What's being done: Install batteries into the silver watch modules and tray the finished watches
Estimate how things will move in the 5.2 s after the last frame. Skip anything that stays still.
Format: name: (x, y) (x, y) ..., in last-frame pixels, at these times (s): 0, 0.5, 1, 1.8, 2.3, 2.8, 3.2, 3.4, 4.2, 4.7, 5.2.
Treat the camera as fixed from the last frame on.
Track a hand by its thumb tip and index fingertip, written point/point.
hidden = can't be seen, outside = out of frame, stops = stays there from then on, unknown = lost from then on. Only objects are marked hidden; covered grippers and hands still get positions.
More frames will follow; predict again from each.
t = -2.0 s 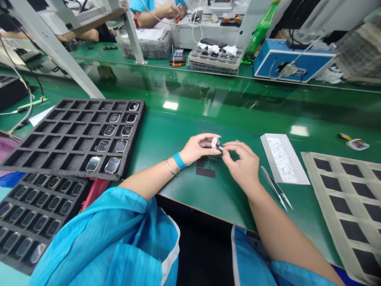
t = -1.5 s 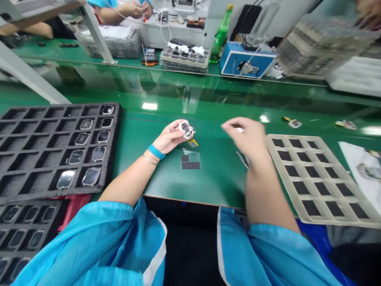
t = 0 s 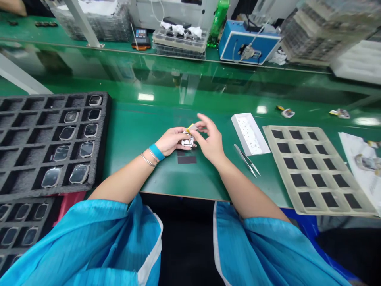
silver watch module with wired battery: (188, 141) (174, 139) (175, 140) (176, 140) (183, 141) (182, 142) (186, 140) (189, 139) (187, 133) (183, 132) (66, 96)
left hand: (191, 136)/(192, 133) (182, 137)/(183, 135) (182, 137)/(184, 135) (183, 138)/(185, 134) (187, 137)/(188, 136) (188, 138)/(189, 136) (188, 138)/(189, 134) (189, 141)/(193, 135) (190, 133)/(191, 127) (190, 136)/(191, 129) (83, 102)/(70, 90)
right hand: (193, 130)/(192, 121) (183, 150)/(182, 150) (186, 146)/(186, 149) (190, 137)/(192, 140) (186, 141)/(193, 137) (187, 142)/(189, 140) (189, 134)/(192, 127) (191, 131)/(192, 132) (187, 137)/(186, 130) (184, 140)/(188, 122) (193, 128)/(195, 124)

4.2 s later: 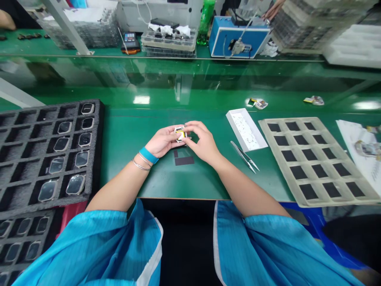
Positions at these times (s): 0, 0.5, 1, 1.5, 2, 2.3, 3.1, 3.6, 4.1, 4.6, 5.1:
silver watch module with wired battery: (180, 134) (180, 133) (59, 107) (64, 109) (69, 111) stops
silver watch module with wired battery: (260, 104) (260, 104) (260, 104) (260, 104) (245, 76) (188, 131) (179, 131) (181, 131) (182, 134) stops
left hand: (184, 134)/(185, 127) (184, 137)/(185, 129) (74, 111)/(60, 101) (84, 102)/(78, 105) (161, 122)/(159, 115) (183, 124)/(190, 125) (187, 146)/(182, 125) (189, 143)/(182, 125) (190, 145)/(183, 126) stops
right hand: (182, 139)/(180, 131) (179, 142)/(181, 123) (187, 129)/(188, 124) (258, 78)/(258, 76) (230, 95)/(231, 93) (185, 131)/(187, 121) (184, 137)/(182, 137) (185, 136)/(182, 139) (188, 138)/(187, 140) stops

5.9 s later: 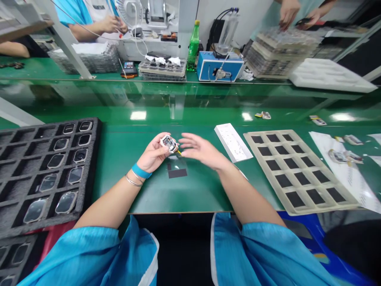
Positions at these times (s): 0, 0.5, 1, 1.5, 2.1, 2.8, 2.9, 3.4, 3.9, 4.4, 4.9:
silver watch module with wired battery: (170, 144) (173, 147) (179, 155) (160, 149) (159, 151) (167, 157) (167, 157) (166, 157) (167, 157) (170, 156) (173, 155)
left hand: (170, 148)/(168, 135) (174, 150)/(171, 136) (182, 156)/(180, 148) (167, 145)/(165, 144) (168, 147)/(165, 146) (177, 151)/(173, 150) (176, 151)/(172, 150) (176, 151)/(172, 149) (174, 151)/(172, 149) (175, 151)/(173, 148) (178, 154)/(176, 149)
right hand: (184, 150)/(183, 137) (186, 149)/(182, 145) (181, 148)/(176, 146) (171, 163)/(171, 163) (169, 165)/(169, 168) (172, 154)/(178, 152) (171, 154)/(178, 152) (171, 154)/(178, 153) (174, 155)/(176, 154) (173, 152)/(177, 142) (176, 149)/(174, 150)

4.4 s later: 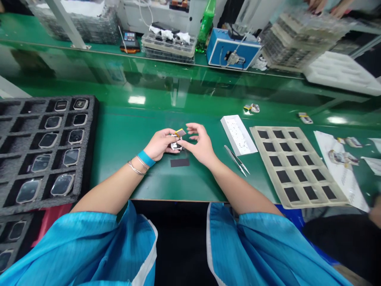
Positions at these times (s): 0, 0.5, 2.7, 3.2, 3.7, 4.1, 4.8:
silver watch module with wired battery: (177, 144) (179, 143) hidden (17, 143) stops
silver watch module with wired battery: (254, 108) (254, 108) (240, 106) (225, 98) (181, 131) (180, 135) (179, 135)
left hand: (180, 139)/(178, 136) (182, 143)/(181, 137) (84, 124)/(64, 110) (184, 126)/(185, 121) (179, 130)/(184, 124) (182, 145)/(182, 128) (186, 147)/(180, 129)
right hand: (178, 140)/(183, 130) (181, 137)/(179, 137) (239, 106)/(239, 101) (221, 103)/(223, 94) (190, 135)/(195, 128) (187, 136)/(189, 133) (184, 141)/(181, 140)

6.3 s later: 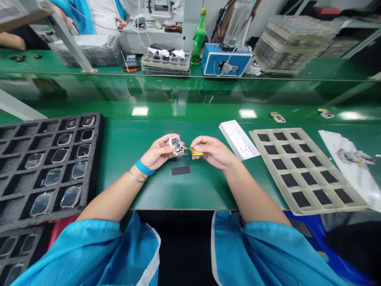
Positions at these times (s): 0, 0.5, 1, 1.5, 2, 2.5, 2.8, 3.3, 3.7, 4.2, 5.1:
silver watch module with wired battery: (177, 145) (179, 146) (176, 142) (183, 151) (184, 155) (178, 153) (179, 158) (180, 158) (176, 153) (175, 154) (178, 156)
left hand: (176, 147)/(177, 137) (179, 150)/(178, 137) (176, 145)/(174, 133) (180, 152)/(183, 142) (185, 157)/(188, 149) (182, 153)/(184, 148) (183, 156)/(186, 152) (183, 156)/(186, 152) (182, 152)/(183, 148) stops
right hand: (194, 147)/(191, 146) (182, 145)/(187, 145) (181, 148)/(181, 146) (189, 148)/(192, 142) (186, 147)/(182, 145) (189, 146)/(187, 144) (190, 168)/(188, 168) (188, 167)/(188, 169) (183, 153)/(189, 154) (175, 156)/(184, 152) (180, 149)/(182, 144)

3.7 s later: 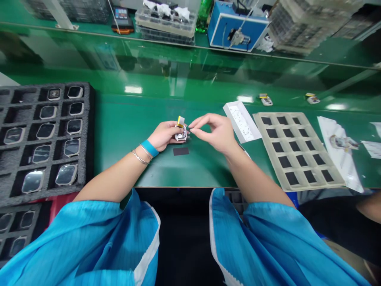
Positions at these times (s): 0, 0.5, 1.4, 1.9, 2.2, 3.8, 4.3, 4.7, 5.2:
silver watch module with wired battery: (180, 133) (179, 134) (182, 136) (183, 135) (182, 131) outside outside outside outside
silver watch module with wired battery: (266, 100) (266, 100) (266, 100) (266, 100) (266, 100) (266, 100) (266, 100) (257, 71) (213, 118)
left hand: (186, 132)/(187, 128) (186, 131)/(186, 129) (186, 133)/(188, 129) (188, 136)/(190, 129) (181, 132)/(188, 125) (15, 157)/outside unknown
right hand: (190, 132)/(195, 133) (180, 135)/(188, 132) (185, 128)/(186, 124) (186, 127)/(185, 127) (184, 131)/(179, 130) (198, 118)/(203, 108) (250, 80)/(253, 79) (234, 85)/(231, 78) (191, 120)/(189, 112)

